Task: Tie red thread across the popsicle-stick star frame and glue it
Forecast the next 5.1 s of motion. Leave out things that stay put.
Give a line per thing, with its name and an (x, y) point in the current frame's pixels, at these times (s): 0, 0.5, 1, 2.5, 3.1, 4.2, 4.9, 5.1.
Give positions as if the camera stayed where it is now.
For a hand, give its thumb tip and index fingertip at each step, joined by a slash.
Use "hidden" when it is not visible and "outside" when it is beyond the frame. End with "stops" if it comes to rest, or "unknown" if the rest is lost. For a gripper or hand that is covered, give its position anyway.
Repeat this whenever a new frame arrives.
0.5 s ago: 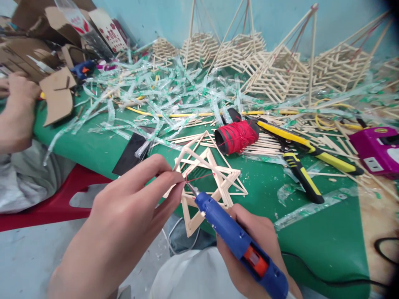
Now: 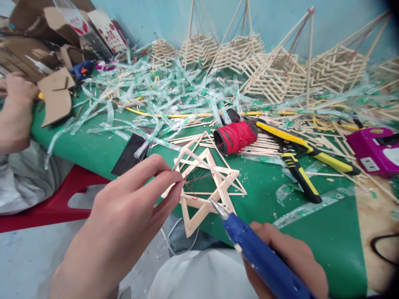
blue hot glue gun: hidden (299, 246) (290, 218) (312, 209) stops
popsicle-stick star frame: (204, 184) (209, 189) (208, 196) (208, 189) (203, 169) (201, 170) (204, 171) (205, 173)
piece of red thread: (193, 178) (198, 180) (196, 186) (190, 177) (189, 169) (187, 169) (190, 171) (190, 170)
left hand: (178, 181)/(181, 187) (183, 178)/(187, 180) (185, 178)/(187, 182) (172, 167)/(182, 172) (173, 170)/(183, 162) (169, 175)/(178, 172) (173, 172)/(179, 173) (174, 171)/(180, 172)

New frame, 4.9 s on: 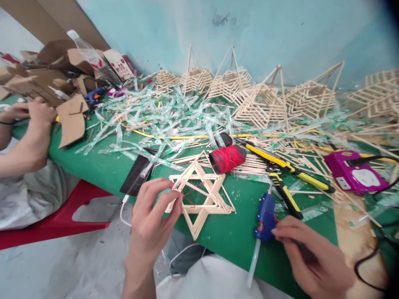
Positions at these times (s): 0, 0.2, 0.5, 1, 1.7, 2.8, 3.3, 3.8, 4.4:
blue hot glue gun: (267, 220) (267, 220) (267, 220) (271, 225) (279, 229) (253, 228) stops
popsicle-stick star frame: (201, 194) (202, 196) (201, 196) (201, 194) (202, 197) (194, 193) (192, 193) (190, 199) (193, 194)
left hand: (176, 196)/(180, 198) (176, 195)/(181, 197) (179, 193)/(182, 195) (181, 193)/(186, 195) (180, 194)/(184, 197) (178, 196)/(182, 195) (182, 201)/(184, 198) (183, 198)/(184, 196) (194, 204)/(191, 198)
right hand: (283, 235)/(273, 237) (295, 232)/(288, 224) (280, 236)/(287, 210) (281, 237)/(282, 220) (292, 230)/(283, 213) (213, 169)/(206, 172) (215, 184)/(206, 182) (198, 189)/(194, 197) (199, 186)/(198, 189)

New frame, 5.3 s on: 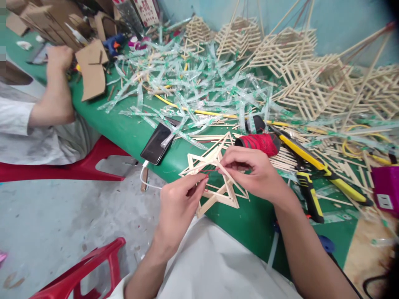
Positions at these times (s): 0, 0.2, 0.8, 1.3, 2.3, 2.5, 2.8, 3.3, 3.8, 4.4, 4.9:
piece of red thread: (212, 170) (210, 174) (208, 176) (208, 176) (211, 172) (210, 172) (208, 172) (203, 176) stops
left hand: (205, 180)/(209, 179) (204, 180)/(207, 179) (203, 179)/(205, 178) (204, 179)/(206, 178) (205, 177)/(206, 179) (204, 177)/(205, 179) (201, 178)/(203, 178) (196, 179)/(197, 177) (158, 169)/(168, 190) (166, 176)/(169, 195) (183, 172)/(182, 178)
right hand: (220, 170)/(221, 174) (218, 172)/(217, 177) (213, 173)/(210, 179) (212, 175)/(209, 183) (227, 166)/(220, 169) (250, 185)/(238, 186) (211, 197)/(212, 173) (205, 184)/(200, 182) stops

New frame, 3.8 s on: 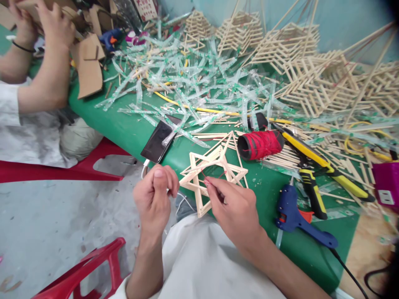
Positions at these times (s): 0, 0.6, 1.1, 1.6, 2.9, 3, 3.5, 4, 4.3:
left hand: (163, 168)/(173, 189) (172, 175)/(174, 194) (188, 171)/(187, 176) (185, 165)/(181, 161) (195, 179)/(182, 188) (214, 195)/(188, 203) (217, 183)/(207, 183) (213, 186)/(200, 192) (214, 186)/(209, 174)

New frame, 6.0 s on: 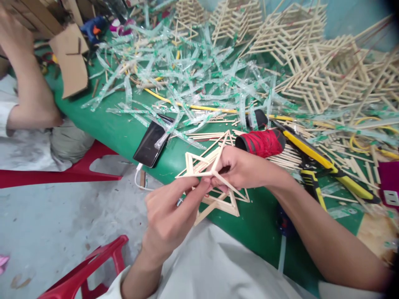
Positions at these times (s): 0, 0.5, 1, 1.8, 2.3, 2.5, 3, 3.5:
piece of red thread: (208, 180) (202, 185) (203, 182) (203, 184) (203, 183) (202, 184) (209, 185) (211, 185)
left hand: (198, 187)/(210, 184) (203, 197)/(189, 201) (199, 183)/(197, 192) (193, 189)/(200, 190) (201, 189)/(196, 200) (199, 189)/(199, 196) (197, 194)/(202, 193) (202, 191)/(198, 204)
right hand: (203, 189)/(216, 199) (198, 195)/(202, 196) (199, 194)/(210, 198) (201, 197)/(206, 195) (198, 197)/(206, 194) (199, 199)/(206, 194) (292, 218)/(271, 208) (223, 225)/(209, 197)

